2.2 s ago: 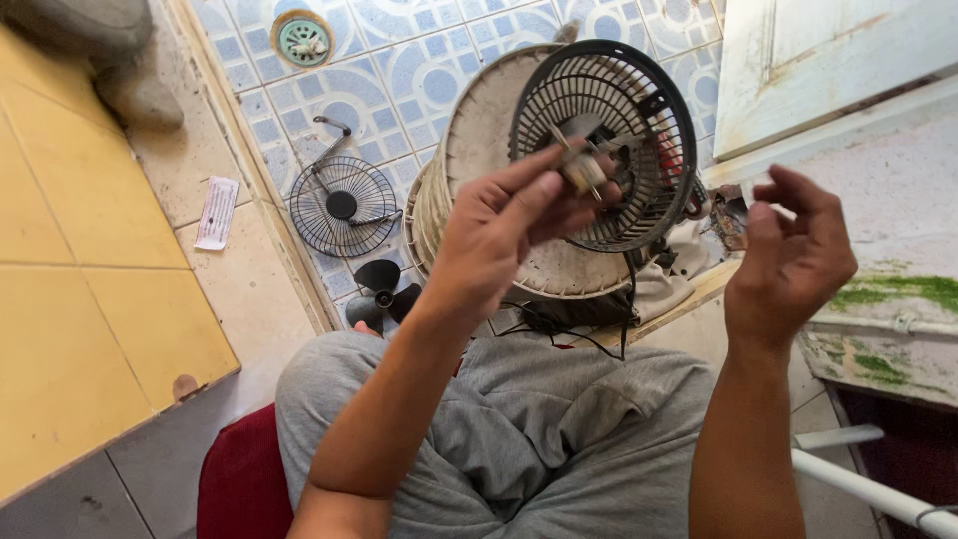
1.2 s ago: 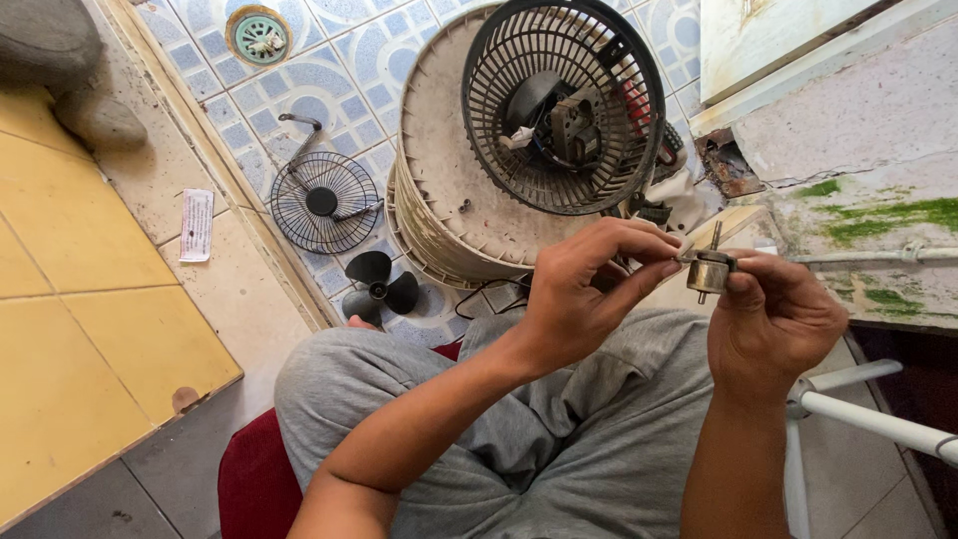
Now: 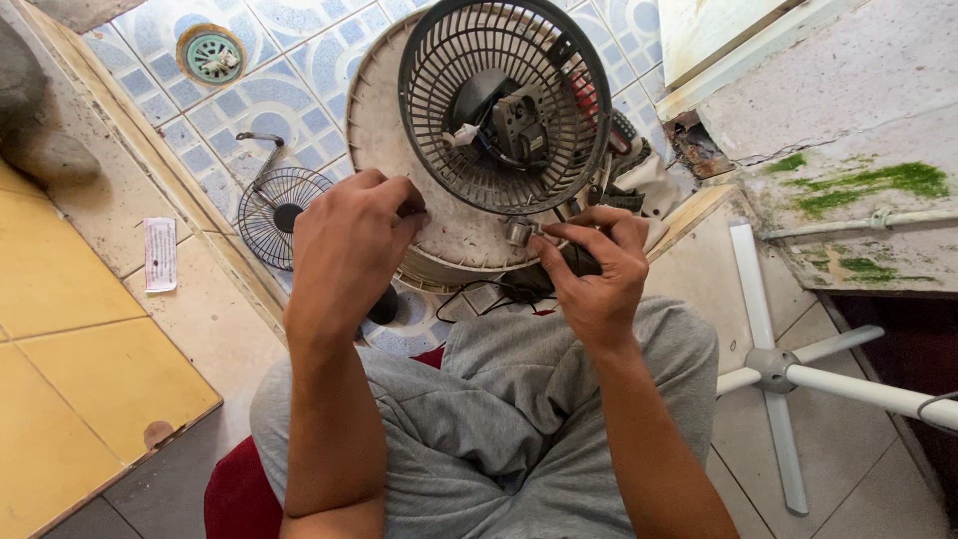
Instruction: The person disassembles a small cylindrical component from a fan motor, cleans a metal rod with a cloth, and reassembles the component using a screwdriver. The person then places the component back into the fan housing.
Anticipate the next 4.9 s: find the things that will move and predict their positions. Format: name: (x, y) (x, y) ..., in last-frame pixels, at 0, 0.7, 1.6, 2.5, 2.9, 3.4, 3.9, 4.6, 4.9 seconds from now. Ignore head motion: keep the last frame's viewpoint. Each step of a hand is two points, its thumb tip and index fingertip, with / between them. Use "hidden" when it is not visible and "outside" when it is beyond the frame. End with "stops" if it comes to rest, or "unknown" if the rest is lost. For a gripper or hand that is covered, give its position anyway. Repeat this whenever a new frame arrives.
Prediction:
thin metal rod (long screw): hidden hidden (576, 229) (597, 250) (594, 249) (585, 245) (617, 255) (603, 264) (609, 268)
left hand: (426, 216)/(412, 205) (452, 222)/(456, 196) (534, 225)/(516, 208) (574, 249)/(538, 221) (574, 252)/(545, 237) (571, 255)/(539, 229) (583, 259)/(539, 213) (582, 265)/(540, 230) (582, 275)/(542, 246)
right hand: (538, 247)/(554, 231) (571, 157)/(601, 155) (590, 246)/(602, 229) (616, 253)/(645, 243) (615, 253)/(642, 244) (606, 257)/(615, 237) (640, 261)/(649, 244) (622, 264)/(639, 258) (626, 269)/(640, 263)

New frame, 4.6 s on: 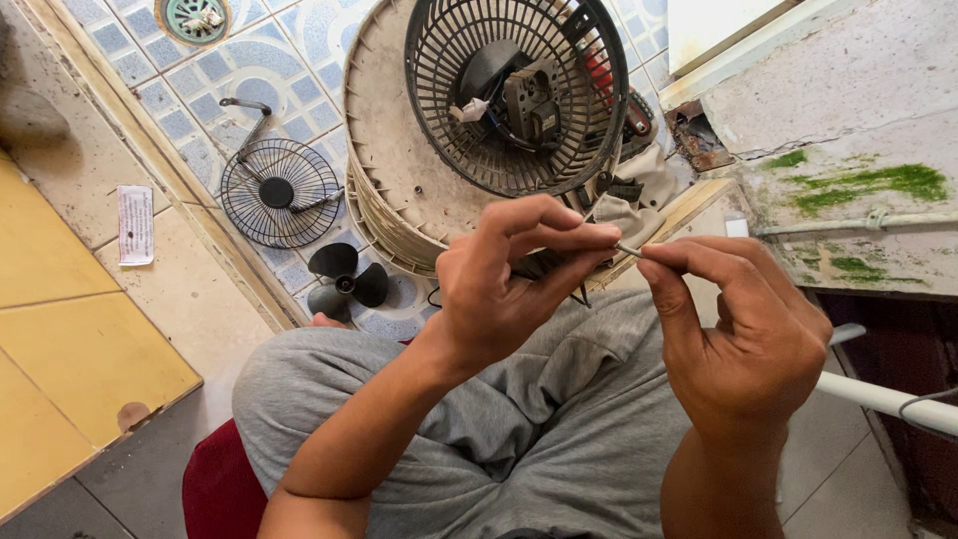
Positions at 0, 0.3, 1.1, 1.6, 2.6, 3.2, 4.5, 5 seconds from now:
thin metal rod (long screw): (629, 250) (635, 255) (634, 258) (644, 270) (653, 257) (647, 261) (667, 282) (668, 288)
left hand: (605, 251)/(566, 211) (606, 260)/(567, 229) (608, 261)/(581, 223) (618, 277)/(593, 250) (616, 257)/(569, 209) (617, 262)/(577, 213) (632, 292)/(591, 210) (656, 313)/(639, 273)
right hand: (647, 251)/(666, 246) (652, 257)/(666, 250) (654, 258)/(670, 249) (663, 257)/(677, 263) (668, 257)/(690, 248) (664, 234)/(676, 262) (708, 256)/(680, 281) (709, 268)/(659, 308)

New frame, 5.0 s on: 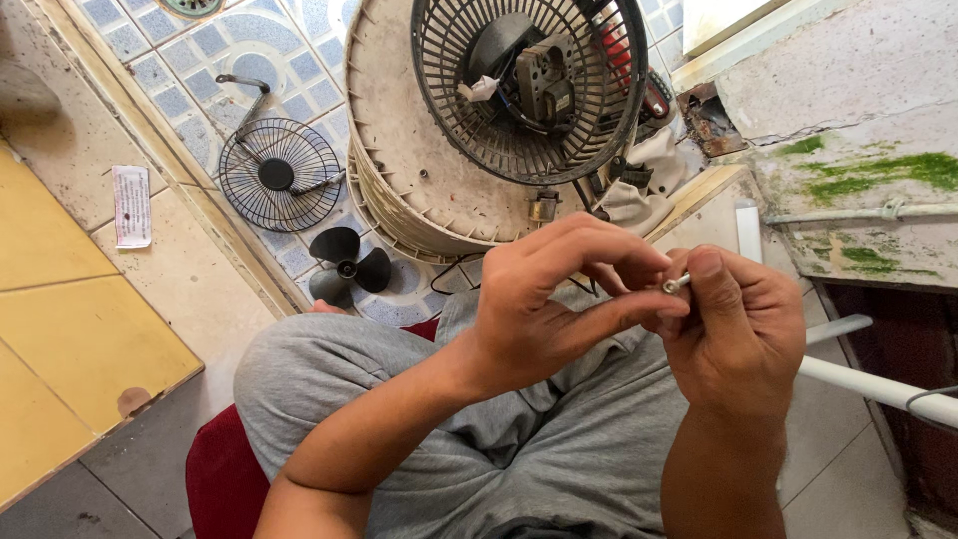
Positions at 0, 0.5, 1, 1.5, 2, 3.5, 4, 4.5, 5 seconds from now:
thin metal rod (long screw): (678, 281) (662, 270) (675, 273) (674, 278) (684, 295) (672, 269) (674, 272) (676, 277) (688, 284)
left hand: (666, 308)/(649, 266) (658, 288)/(643, 254) (642, 278)/(649, 262) (646, 280)/(651, 266) (663, 306)/(662, 286) (635, 260)/(599, 200) (636, 267)/(602, 209) (641, 276)/(612, 222) (660, 302)/(629, 249)
right hand: (721, 261)/(667, 301) (663, 272)/(693, 243) (676, 267)/(705, 267) (682, 272)/(696, 270) (711, 283)/(689, 290) (675, 267)/(703, 264) (682, 274)/(703, 267) (690, 277)/(697, 273) (703, 285)/(687, 276)

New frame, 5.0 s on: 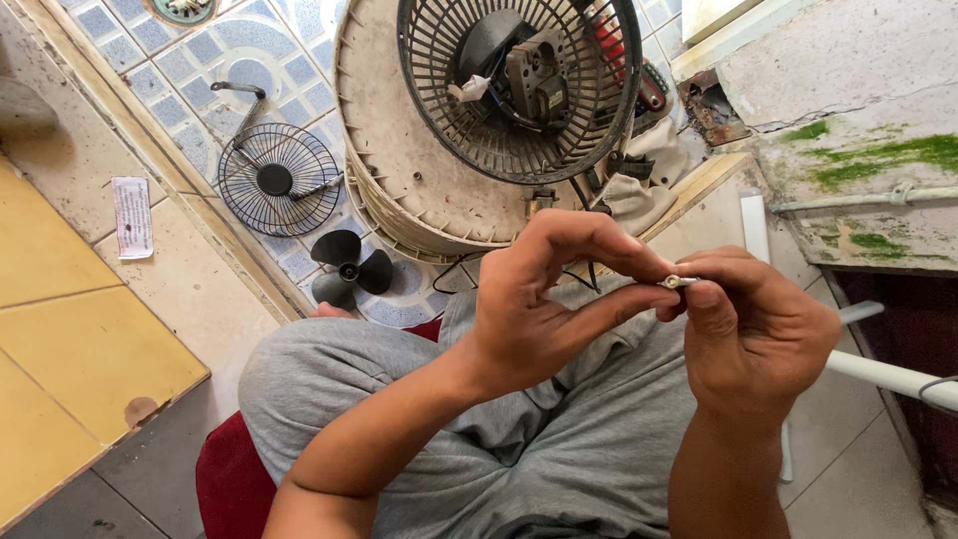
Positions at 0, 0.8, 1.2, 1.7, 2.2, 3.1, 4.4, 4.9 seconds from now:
thin metal rod (long screw): (683, 281) (662, 253) (664, 259) (659, 251) (655, 250) (670, 258) (655, 259) (655, 278)
left hand: (653, 301)/(618, 248) (627, 264)/(635, 234) (624, 257)/(633, 241) (622, 255)/(633, 236) (622, 253)/(631, 237) (647, 274)/(639, 249) (633, 261)/(632, 228) (637, 270)/(633, 249)
right hand: (699, 282)/(683, 272) (673, 254)/(701, 249) (670, 256)/(705, 258) (666, 247)/(695, 251) (666, 254)/(690, 248) (687, 267)/(684, 260) (661, 263)/(686, 271) (660, 281)/(677, 291)

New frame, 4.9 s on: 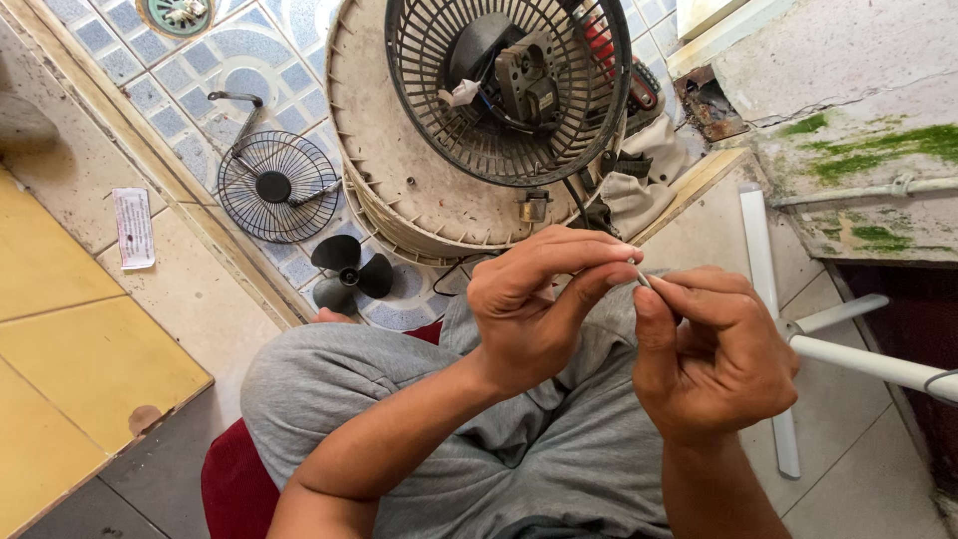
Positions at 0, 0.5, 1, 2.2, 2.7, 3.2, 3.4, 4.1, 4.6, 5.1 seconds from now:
thin metal rod (long screw): (642, 279) (646, 291) (656, 281) (664, 259) (669, 262) (675, 259) (671, 262) (665, 262) (662, 264) (671, 270)
left hand: (624, 272)/(618, 250) (627, 286)/(623, 266) (636, 281)/(628, 247) (636, 263)/(639, 231) (615, 266)/(641, 241) (643, 277)/(655, 248) (643, 274)/(652, 251) (638, 270)/(646, 252) (632, 263)/(648, 243) (633, 263)/(654, 250)
right hand: (647, 282)/(666, 291) (673, 303)/(660, 324) (685, 293)/(670, 303) (657, 260)/(686, 267) (662, 271)/(693, 268) (697, 263)/(691, 260) (693, 265)/(681, 268) (684, 261)/(686, 260) (676, 262)/(698, 258) (675, 265)/(700, 260)

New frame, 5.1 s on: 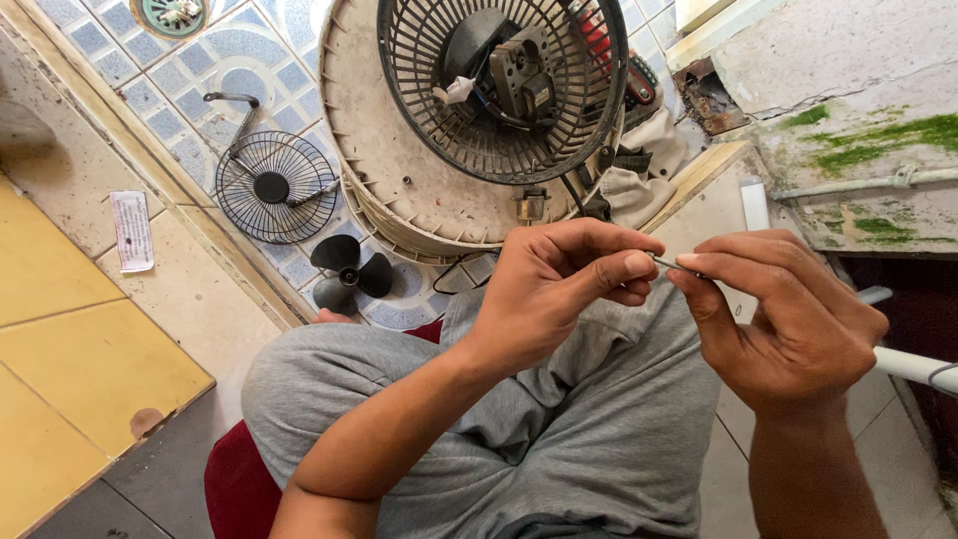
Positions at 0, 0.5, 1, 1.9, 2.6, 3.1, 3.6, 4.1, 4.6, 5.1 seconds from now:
thin metal rod (long screw): (669, 265) (668, 279) (677, 260) (614, 230) (543, 198) (615, 227) (663, 263) (676, 268) (594, 218) (579, 228)
left hand: (630, 259)/(652, 245) (636, 272)/(655, 269) (641, 274)/(650, 253) (590, 229)/(603, 214) (518, 205)/(515, 189) (592, 230)/(603, 208) (641, 264)/(636, 243) (641, 265)/(629, 264) (410, 138)/(412, 132) (447, 142)/(440, 120)
right hand: (673, 259)/(699, 254) (676, 281)/(693, 272) (701, 301)/(703, 259) (626, 238)/(629, 223) (566, 208)/(554, 191) (629, 231)/(637, 223) (653, 271)/(673, 240) (684, 276)/(693, 263) (573, 223)/(594, 244) (528, 226)/(579, 253)

